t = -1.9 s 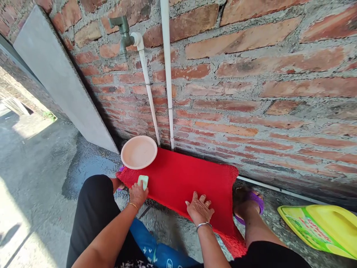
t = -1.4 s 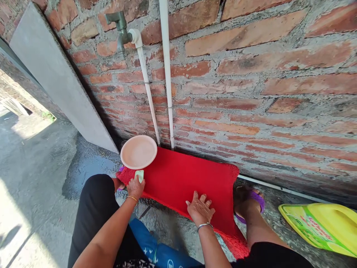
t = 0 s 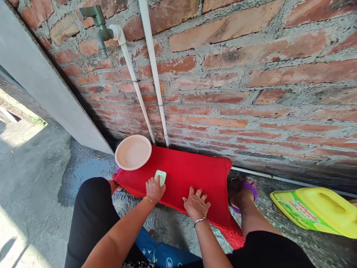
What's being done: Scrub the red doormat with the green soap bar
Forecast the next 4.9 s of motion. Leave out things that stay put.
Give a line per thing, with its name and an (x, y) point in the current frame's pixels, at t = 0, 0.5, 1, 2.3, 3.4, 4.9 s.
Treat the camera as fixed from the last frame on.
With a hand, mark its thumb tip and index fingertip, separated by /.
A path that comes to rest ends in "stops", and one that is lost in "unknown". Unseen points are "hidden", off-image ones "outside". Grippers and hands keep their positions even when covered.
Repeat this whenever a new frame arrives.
green soap bar: (160, 179) (152, 171) (158, 170) (146, 185) (143, 180) (152, 177)
left hand: (163, 185)/(157, 176) (156, 175)/(150, 169) (161, 175)/(156, 168) (149, 190)/(144, 183) (146, 186)/(141, 179) (154, 182)/(149, 176)

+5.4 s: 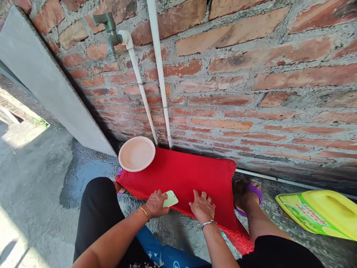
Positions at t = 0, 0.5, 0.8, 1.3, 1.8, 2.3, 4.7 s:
green soap bar: (170, 199) (171, 215) (174, 197) (168, 194) (170, 198) (171, 194) (204, 190)
left hand: (168, 209)/(167, 197) (166, 224)/(170, 214) (159, 195)/(159, 181) (151, 185)/(146, 175) (151, 185)/(145, 175) (154, 190)/(146, 175) (153, 190)/(146, 173)

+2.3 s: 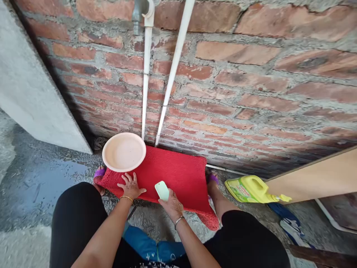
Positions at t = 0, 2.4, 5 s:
green soap bar: (162, 191) (189, 184) (174, 181)
right hand: (162, 199)/(167, 191) (180, 189)/(188, 184) (168, 188)/(173, 180)

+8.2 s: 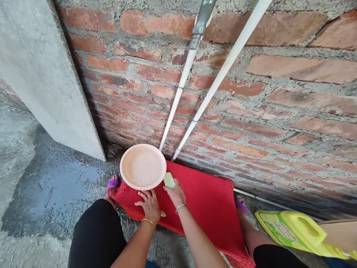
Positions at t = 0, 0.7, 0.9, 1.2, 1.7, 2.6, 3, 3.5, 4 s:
green soap bar: (169, 181) (178, 183) (186, 189) (192, 206) (207, 229) (217, 246) (212, 240) (174, 171) (182, 172)
right hand: (166, 186)/(172, 179) (175, 189)/(181, 182) (182, 195)/(189, 188) (189, 216)/(193, 205) (204, 238)/(206, 221) (215, 258)/(216, 235) (210, 253)/(210, 231) (170, 176)/(176, 170) (179, 175)/(186, 170)

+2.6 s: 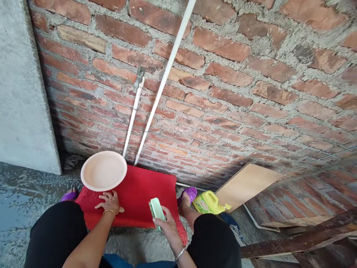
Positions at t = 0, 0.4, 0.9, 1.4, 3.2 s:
green soap bar: (157, 211) (154, 208) (134, 170) (141, 170) (174, 183)
right hand: (155, 218)/(158, 206) (151, 215)/(154, 204) (131, 173)/(136, 169) (138, 173)/(144, 169) (170, 184)/(175, 184)

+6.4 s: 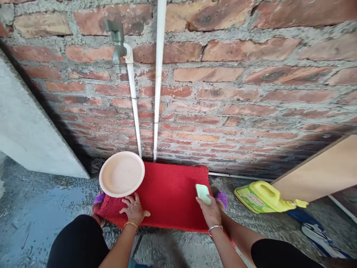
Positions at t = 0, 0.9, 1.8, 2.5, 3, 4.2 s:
green soap bar: hidden (149, 176) (172, 176) (169, 169) (190, 173) (187, 178)
left hand: (146, 212)/(135, 193) (149, 214)/(136, 193) (148, 214)/(135, 193) (147, 213)/(135, 193) (145, 211)/(134, 194) (139, 208)/(134, 195)

